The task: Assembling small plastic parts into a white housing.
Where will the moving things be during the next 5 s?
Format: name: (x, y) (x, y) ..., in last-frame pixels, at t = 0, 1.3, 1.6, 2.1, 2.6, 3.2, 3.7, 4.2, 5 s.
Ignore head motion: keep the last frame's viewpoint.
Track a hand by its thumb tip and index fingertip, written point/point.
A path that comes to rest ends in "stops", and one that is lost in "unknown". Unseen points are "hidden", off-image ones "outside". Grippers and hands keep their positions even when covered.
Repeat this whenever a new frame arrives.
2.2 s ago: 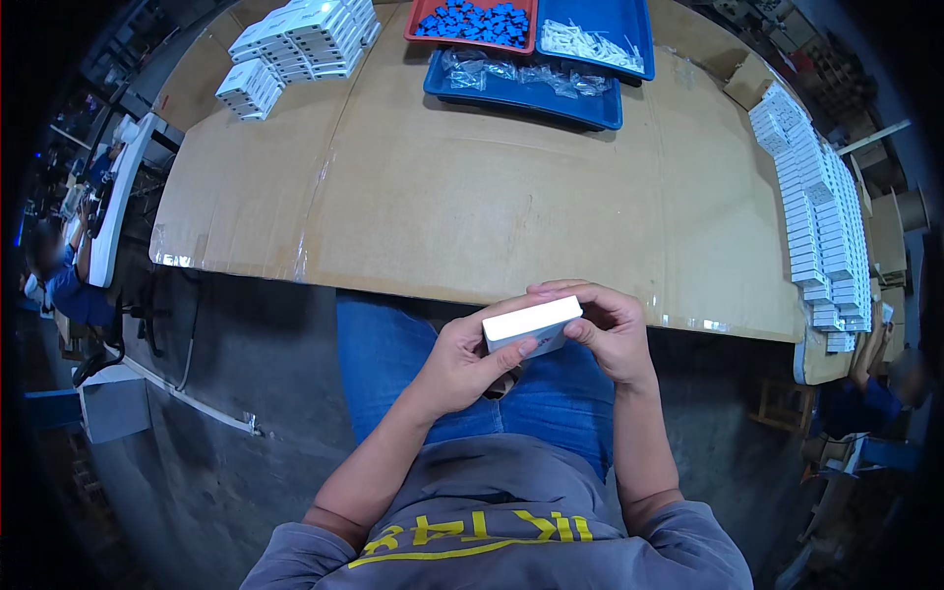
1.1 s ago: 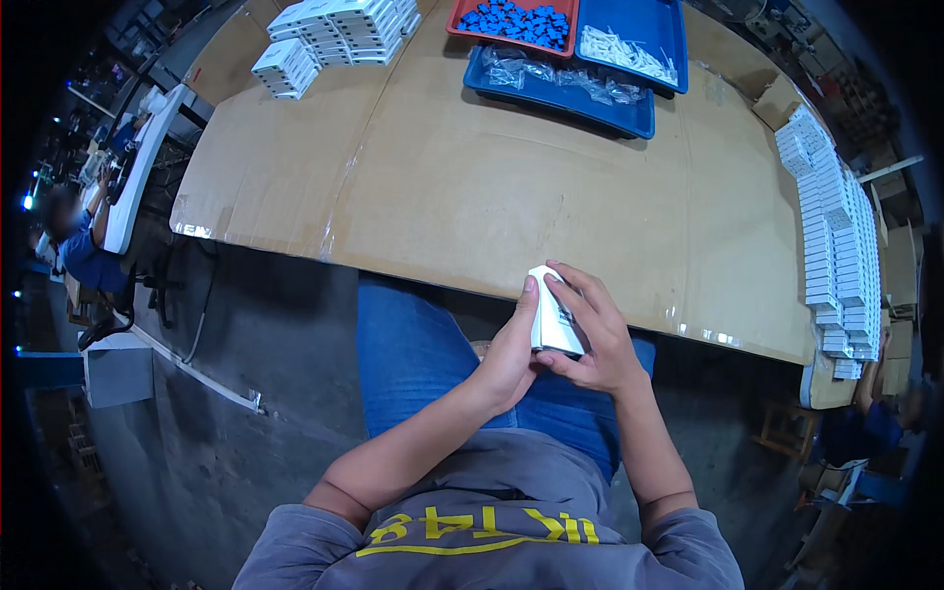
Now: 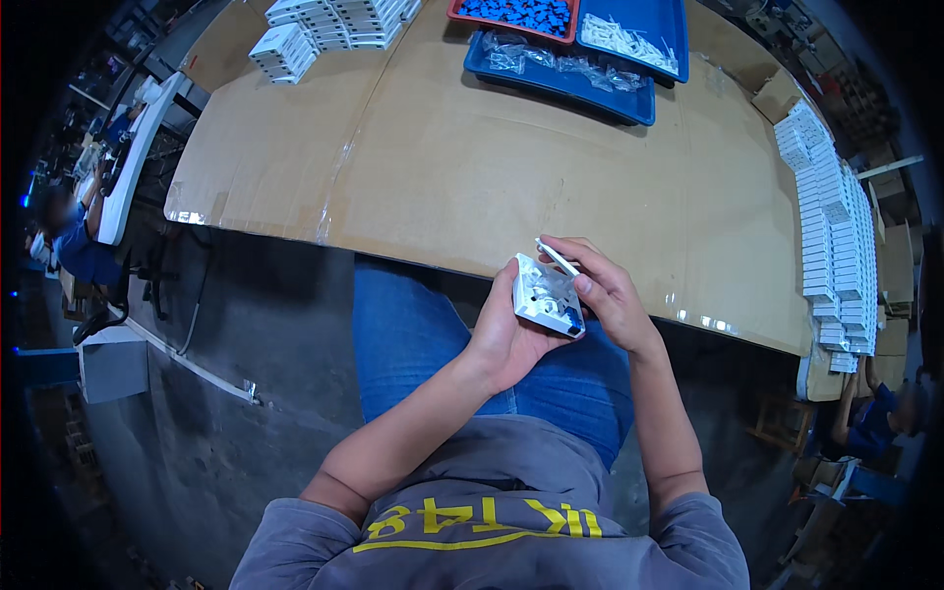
white plastic housing base: (546, 298) (544, 285) (544, 287) (541, 294) (537, 293) (532, 288) (531, 287) (559, 305) (529, 275)
white housing lid with logo: (559, 260) (546, 261) (541, 261) (545, 280) (546, 287) (541, 286) (541, 286) (557, 321) (530, 288)
left hand: (514, 261)/(565, 262) (514, 248)/(564, 254) (515, 246)/(561, 254) (517, 252)/(562, 258) (511, 255)/(552, 259) (512, 251)/(546, 254) (508, 245)/(548, 244) (545, 326)/(552, 288) (500, 278)/(511, 241)
right hand: (573, 278)/(547, 246) (548, 258)/(530, 250) (539, 256)/(524, 251) (542, 287)/(530, 257) (539, 305)/(532, 258) (531, 314)/(527, 254) (529, 332)/(534, 247) (584, 322)/(585, 283) (554, 323)/(571, 286)

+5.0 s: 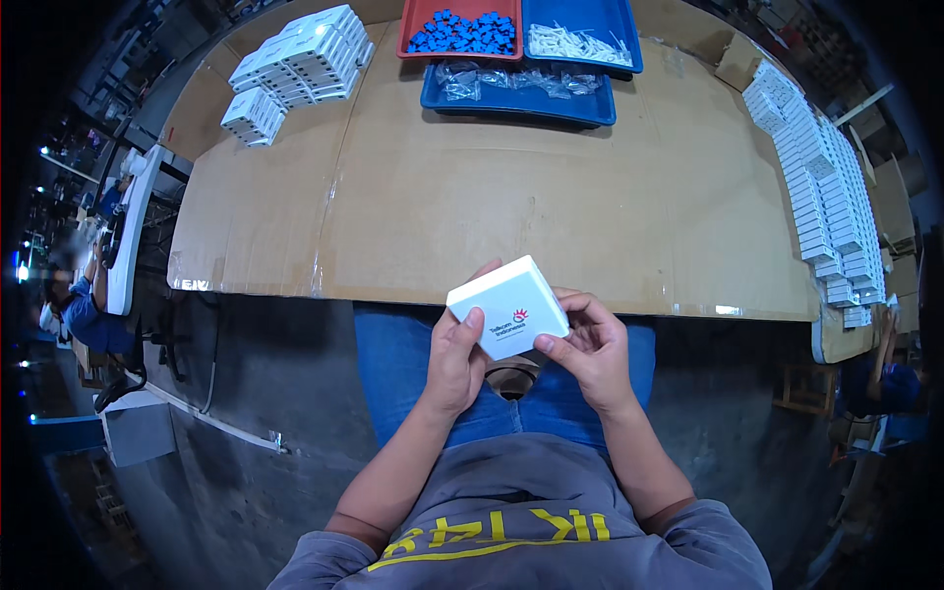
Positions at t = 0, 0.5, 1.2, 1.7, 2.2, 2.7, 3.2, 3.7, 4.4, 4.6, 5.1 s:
white plastic housing base: (506, 301) (538, 324) (535, 339) (534, 337) (533, 342) (536, 330) (519, 335) (519, 337) (530, 324) (515, 330) (516, 328)
white housing lid with logo: (509, 313) (537, 342) (534, 354) (535, 352) (534, 356) (536, 344) (519, 349) (519, 350) (530, 337) (516, 340) (517, 339)
left hand: (475, 309)/(485, 270) (531, 361)/(534, 301) (526, 370)/(530, 321) (528, 369)/(530, 321) (534, 373)/(536, 325) (523, 357)/(524, 312) (526, 358)/(524, 317) (525, 354)/(525, 317) (533, 354)/(535, 299) (519, 349)/(513, 297) (516, 352)/(511, 317)
right hand: (537, 342)/(549, 303) (544, 358)/(558, 293) (542, 372)/(546, 322) (543, 366)/(547, 324) (538, 368)/(545, 327) (543, 357)/(549, 312) (520, 371)/(528, 307) (518, 361)/(520, 317) (526, 340)/(538, 296) (527, 344)/(532, 314) (538, 337)/(541, 314)

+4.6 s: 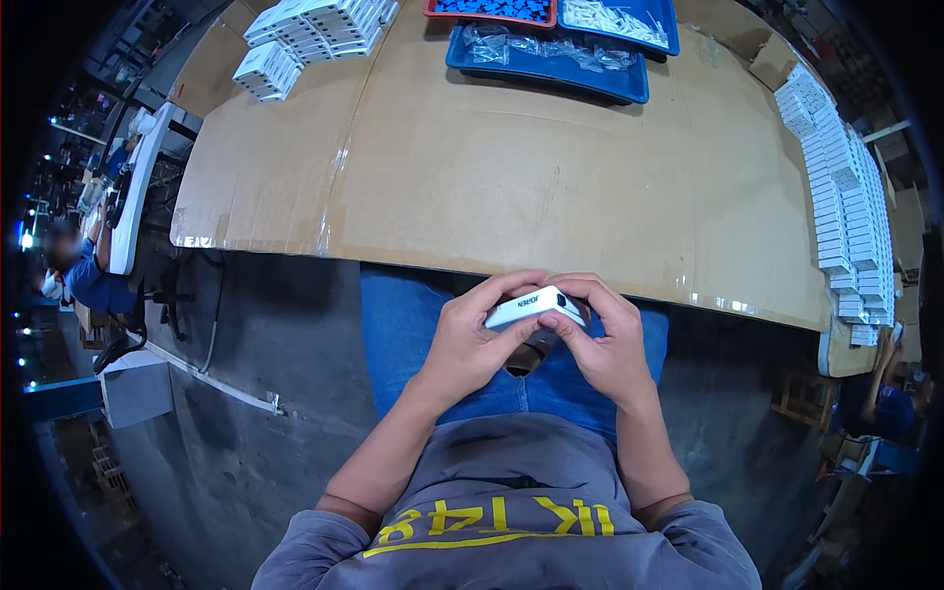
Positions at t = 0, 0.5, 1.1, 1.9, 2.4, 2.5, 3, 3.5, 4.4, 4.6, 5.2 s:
white plastic housing base: (534, 304) (535, 302) (533, 303) (532, 311) (536, 314) (535, 310) (548, 306) (542, 318) (545, 316) (542, 323) (521, 290)
white housing lid with logo: (534, 314) (535, 313) (533, 314) (532, 321) (536, 323) (534, 319) (546, 324) (541, 335) (545, 330) (542, 335) (520, 301)
left hand: (536, 325)/(534, 269) (532, 327)/(530, 290) (532, 324)/(530, 294) (521, 325)/(525, 299) (521, 326)/(526, 301) (522, 324)/(526, 299) (529, 329)/(511, 270) (529, 340)/(527, 304) (531, 342)/(527, 300) (526, 339)/(526, 304) (512, 293)/(510, 274)
right hand: (545, 320)/(553, 289) (557, 314)/(563, 289) (550, 321)/(553, 296) (540, 332)/(546, 304) (542, 330)/(551, 307) (541, 328)/(548, 304) (553, 339)/(560, 299) (546, 347)/(552, 309) (553, 344)/(558, 306) (552, 343)/(553, 310) (531, 322)/(534, 299)

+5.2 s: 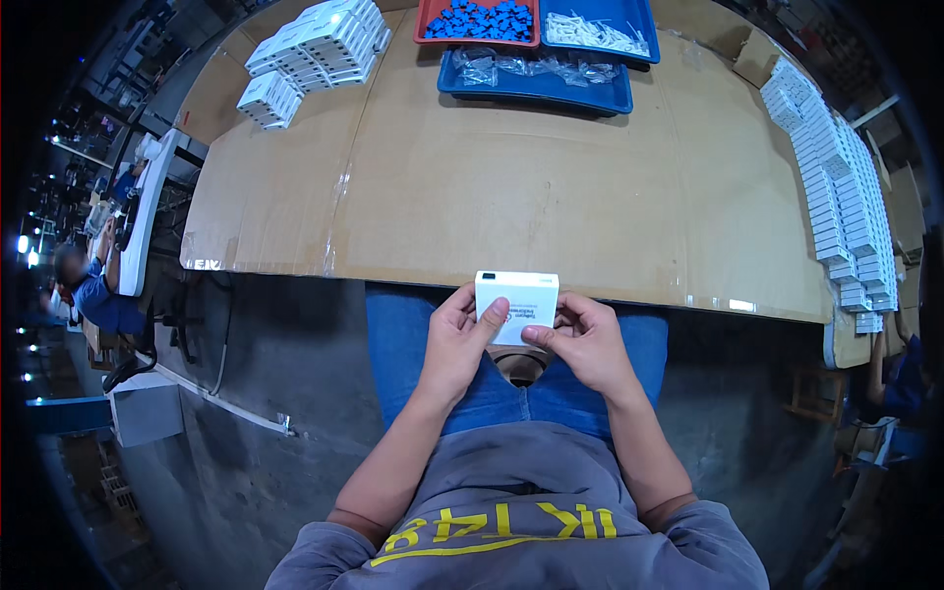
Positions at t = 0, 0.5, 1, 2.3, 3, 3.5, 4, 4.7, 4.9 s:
white plastic housing base: (516, 301) (530, 317) (537, 319) (546, 303) (525, 276) (545, 302) (658, 327) (832, 342) (843, 354)
white housing lid with logo: (516, 311) (530, 309) (536, 312) (552, 295) (521, 268) (535, 298) (655, 324) (835, 339) (845, 352)
left hand: (507, 303)/(505, 286) (509, 305)/(530, 318) (513, 304)/(541, 319) (503, 282)/(538, 291) (520, 298)/(496, 275) (537, 344)/(497, 276) (618, 362)/(616, 311) (631, 288)/(631, 265) (642, 280)/(643, 257)
right hand: (528, 331)/(530, 309) (547, 296)/(536, 328) (573, 282)/(553, 329) (585, 301)/(557, 324) (583, 298)/(579, 293) (532, 343)/(571, 258) (663, 346)/(673, 289) (844, 358)/(841, 341) (852, 361)/(848, 354)

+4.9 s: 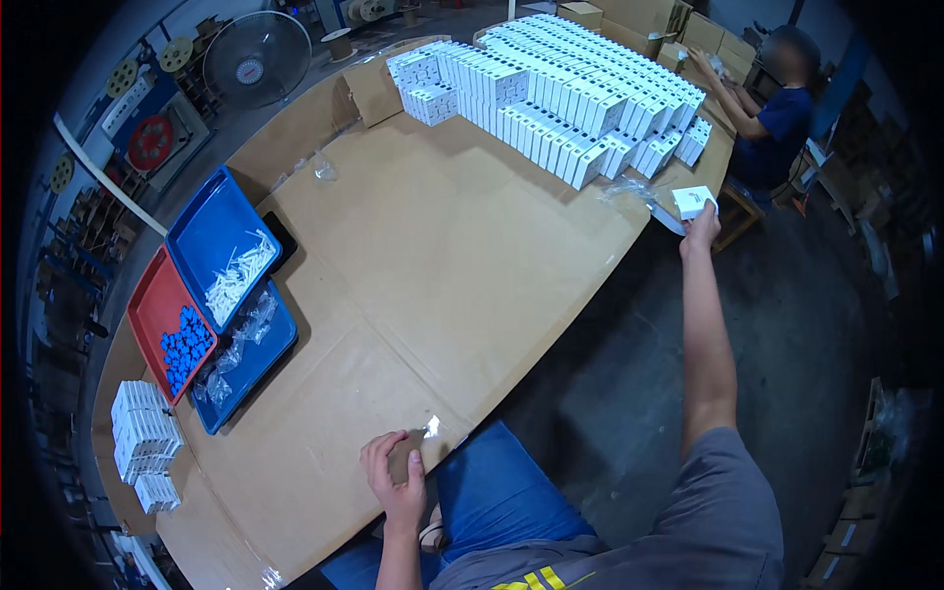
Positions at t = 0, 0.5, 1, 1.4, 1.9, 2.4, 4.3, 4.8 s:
white plastic housing base: (693, 204) (688, 159) (673, 154) (684, 156) hidden hidden hidden hidden
white housing lid with logo: (693, 199) (686, 158) (673, 154) (684, 156) hidden hidden hidden hidden
white plastic housing with lid: hidden hidden hidden hidden hidden hidden (84, 392) (197, 466)
left hand: (414, 451)/(399, 435) (428, 445)/(404, 429) (432, 444)/(407, 431) (440, 440)/(417, 428) (444, 431)/(417, 419) (389, 451)/(376, 437) (223, 550)/(217, 553) (219, 552)/(214, 555)
right hand: (708, 198)/(698, 194) (686, 155)/(690, 159) (667, 157)/(670, 151) (678, 161)/(685, 151) (643, 225)/(642, 212) (462, 412)/(455, 404) (87, 394)/(82, 378) (187, 452)/(180, 439)

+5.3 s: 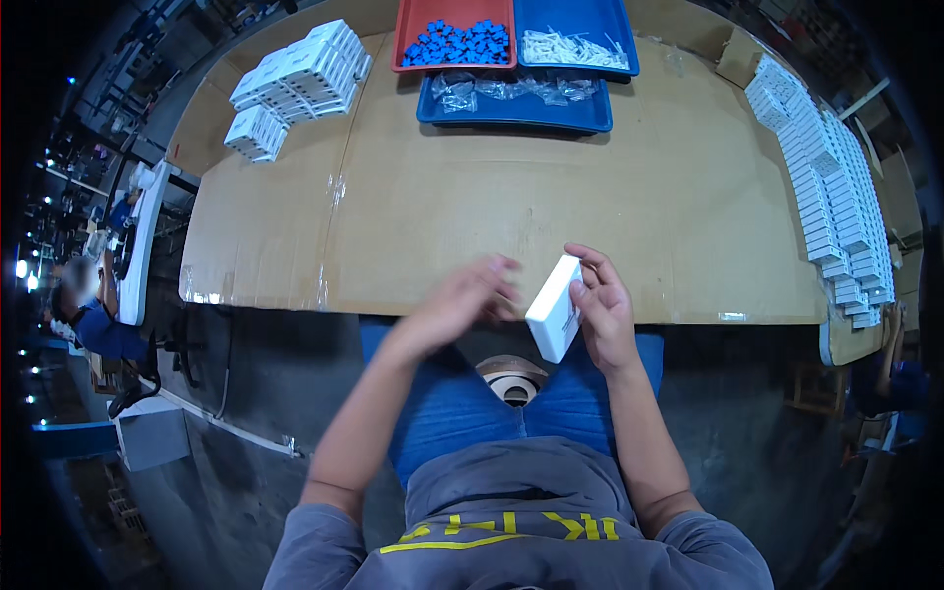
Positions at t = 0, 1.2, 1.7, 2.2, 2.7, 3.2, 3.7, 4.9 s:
white plastic housing with lid: (556, 308) (516, 331) (521, 331) (518, 332) (516, 330) (515, 330) (514, 330) (493, 315)
left hand: (494, 260)/(515, 274) (499, 315)/(532, 312) (508, 319)/(539, 319) (511, 322)/(536, 319) (505, 317)/(533, 324) (504, 317)/(531, 323) (504, 318)/(531, 324) (495, 317)/(472, 275)
right hand: (572, 285)/(568, 251) (507, 366)/(512, 299) (519, 372)/(524, 300) (527, 370)/(517, 305) (526, 366)/(515, 305) (526, 366)/(515, 306) (528, 361)/(515, 307) (503, 346)/(501, 305)

